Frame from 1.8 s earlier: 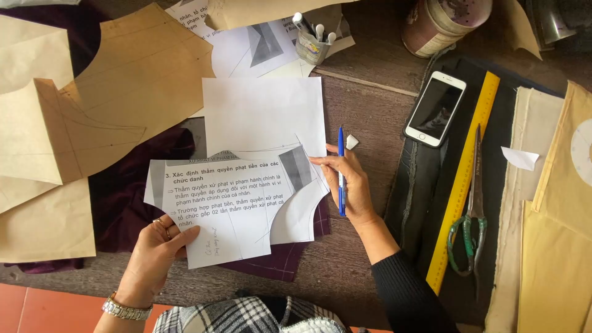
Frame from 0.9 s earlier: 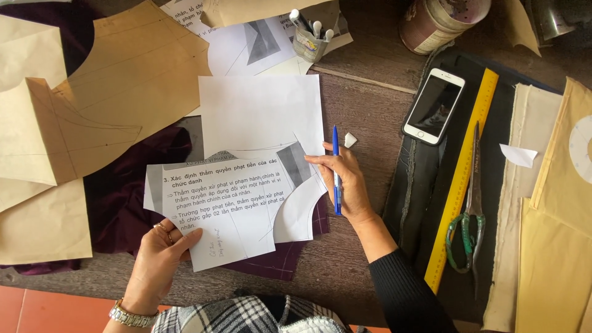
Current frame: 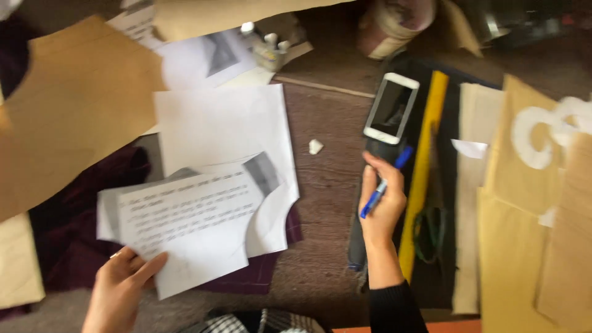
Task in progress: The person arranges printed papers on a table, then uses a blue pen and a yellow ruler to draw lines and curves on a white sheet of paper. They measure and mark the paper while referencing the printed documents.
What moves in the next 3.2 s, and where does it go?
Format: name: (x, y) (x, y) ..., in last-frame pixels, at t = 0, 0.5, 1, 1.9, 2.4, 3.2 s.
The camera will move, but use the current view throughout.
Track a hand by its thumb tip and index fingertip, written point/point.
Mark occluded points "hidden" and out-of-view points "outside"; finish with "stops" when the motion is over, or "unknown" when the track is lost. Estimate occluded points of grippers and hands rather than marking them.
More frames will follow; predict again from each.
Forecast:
blue ballpoint pen: (386, 182) (431, 211) (427, 204) (372, 271) (365, 276) (367, 273)
yellow ruler: (421, 180) (417, 197) (417, 197) (317, 237) (314, 237) (320, 240)
small printed paper pattern piece: (190, 222) (174, 219) (189, 218) (195, 227) (193, 228) (189, 228)
right hand: (371, 168)/(370, 162) (417, 207)/(421, 197) (405, 208)/(425, 189) (340, 280)/(351, 257) (332, 281)/(343, 262) (333, 280)/(346, 261)

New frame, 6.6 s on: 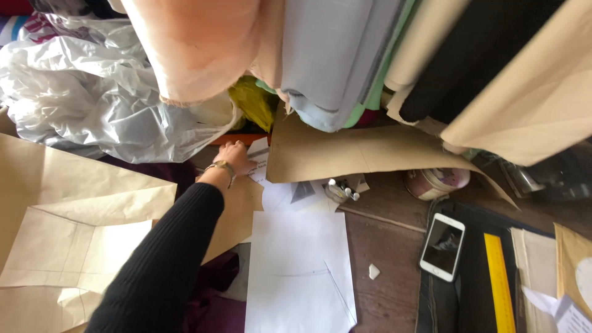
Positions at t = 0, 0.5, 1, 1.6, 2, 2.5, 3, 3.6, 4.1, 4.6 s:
blue ballpoint pen: hidden hidden (490, 310) outside outside outside outside outside (400, 316) (383, 314)
large taped printed paper pattern piece: (280, 190) (256, 152) (227, 141) outside (268, 297) (284, 316) (284, 324) (291, 327) (288, 331) (270, 314)
left hand: (256, 166)/(241, 150) (243, 138)/(245, 139) (199, 106)/(215, 116) outside outside (248, 298)/(240, 287) (248, 304)/(245, 297) (199, 285)/(248, 266) (196, 298)/(236, 286) (201, 317)/(200, 315)

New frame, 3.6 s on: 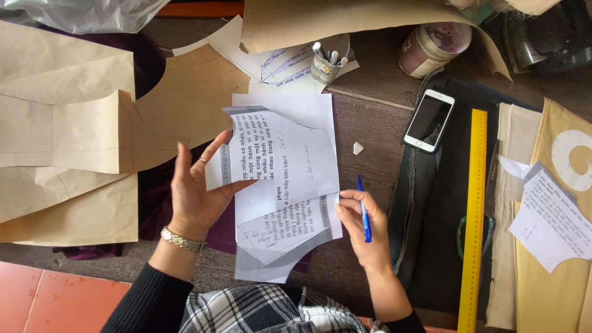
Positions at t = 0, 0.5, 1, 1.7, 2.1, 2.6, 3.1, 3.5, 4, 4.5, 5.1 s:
blue ballpoint pen: (364, 209) (382, 165) (366, 172) (368, 203) (342, 194) (410, 117) (449, 138) (462, 141) (334, 174) (342, 171) (361, 191)
large taped printed paper pattern piece: (278, 190) (275, 187) (259, 182) (253, 185) (259, 180) (310, 153) (332, 159) (280, 175) (232, 194) (229, 199) (244, 197)
left hand: (176, 145)/(228, 132) (169, 146)/(215, 144) (189, 185)/(188, 185) (179, 191)/(174, 201) (220, 196)/(214, 176) (284, 128)/(286, 88) (214, 199)/(182, 136) (179, 184)/(186, 161) (158, 179)/(135, 138) (291, 158)/(290, 156) (295, 157)/(294, 152)
right hand: (337, 207)/(342, 194) (357, 177)/(349, 167) (346, 173)/(340, 170) (348, 204)/(344, 197) (316, 206)/(318, 179) (348, 136)/(347, 112) (383, 152)/(393, 141) (417, 111)/(424, 99) (316, 174)/(318, 163) (323, 171)/(324, 160) (346, 186)/(342, 177)

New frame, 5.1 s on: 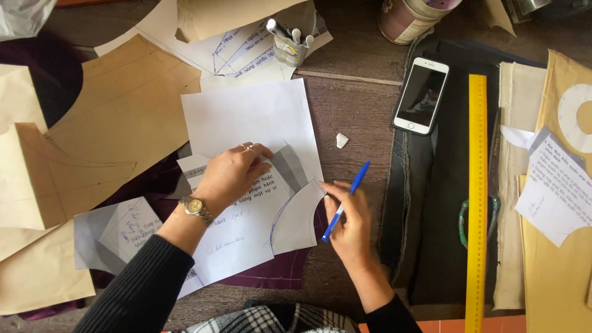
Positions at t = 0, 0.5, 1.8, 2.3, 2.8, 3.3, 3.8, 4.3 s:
blue ballpoint pen: (346, 202) (346, 202) (386, 208) (308, 225) (318, 239) (308, 236) stops
large taped printed paper pattern piece: (211, 224) (206, 225) (162, 175) (206, 240) (215, 235) (216, 230) (216, 223) (216, 224)
left hand: (265, 165)/(264, 158) (264, 164)/(263, 161) (17, 139)/outside (80, 173)/(103, 154) (265, 163)/(247, 160) (261, 158)/(272, 143) (260, 164)/(284, 153) (257, 166)/(285, 153)
right hand: (328, 196)/(322, 186) (331, 194)/(323, 187) (373, 277)/(346, 203) (290, 237)/(283, 228) (305, 260)/(286, 239) (299, 230)/(289, 226) (305, 234)/(291, 225) (303, 235)/(291, 225)

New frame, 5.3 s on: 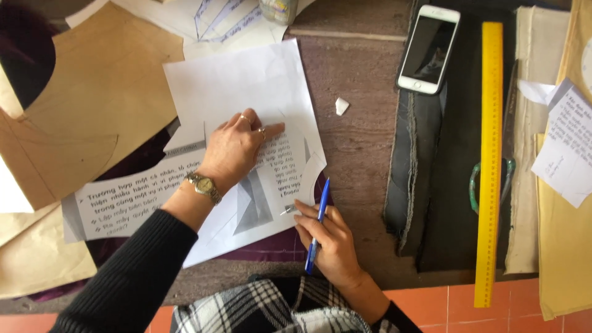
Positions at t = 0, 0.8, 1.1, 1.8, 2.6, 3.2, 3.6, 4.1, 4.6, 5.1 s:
blue ballpoint pen: (317, 226) (349, 273) (322, 276) (322, 269) (320, 270) (490, 206) (513, 205) (522, 215) (438, 255) (415, 253)
yellow ruler: (489, 162) (489, 162) (489, 162) (489, 162) (489, 162) (489, 162) (485, 169) (500, 179) (369, 196) (347, 211)
left hand: (262, 142)/(281, 127) (259, 140)/(285, 129) (261, 140)/(285, 127) (250, 145)/(282, 130) (256, 146)/(279, 132) (251, 154)/(272, 136) (251, 151)/(269, 136) (250, 143)/(266, 130) (245, 139)/(252, 122) (247, 136)/(257, 124)
right hand: (295, 224)/(295, 218) (340, 266)/(325, 243) (319, 269)/(305, 226) (305, 271)/(299, 215) (302, 272)/(296, 217) (474, 194)/(477, 186) (475, 202)/(503, 200) (488, 212)/(496, 217) (417, 247)/(413, 245) (392, 246)/(391, 249)

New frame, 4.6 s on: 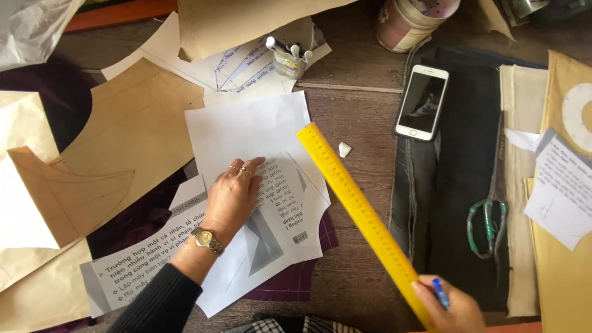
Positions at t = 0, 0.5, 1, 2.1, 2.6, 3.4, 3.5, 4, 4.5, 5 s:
blue ballpoint pen: (442, 296) (419, 293) (416, 290) (471, 280) (340, 268) (313, 279) (313, 280) (313, 290) (310, 306) (309, 310)
yellow ruler: (372, 233) (349, 248) (349, 249) (443, 228) (437, 219) stops
large taped printed paper pattern piece: (222, 242) (221, 244) (222, 244) (221, 245) (211, 228) (216, 236) (216, 237) (217, 237) (215, 241) (217, 233)
left hand: (255, 177)/(262, 161) (258, 174)/(267, 163) (259, 175)/(268, 162) (257, 177)/(257, 175) (269, 172)/(263, 172) (270, 178)/(281, 170) (269, 179)/(281, 170) (270, 181)/(282, 168) (269, 182)/(282, 169) (273, 178)/(283, 165)
right hand: (421, 288)/(417, 285) (396, 285)/(394, 289) (395, 284)/(393, 291) (448, 268)/(451, 266) (333, 265)/(325, 233) (291, 276)/(293, 230) (291, 277)/(293, 230) (285, 290)/(286, 239) (283, 310)/(280, 252) (280, 316)/(282, 257)

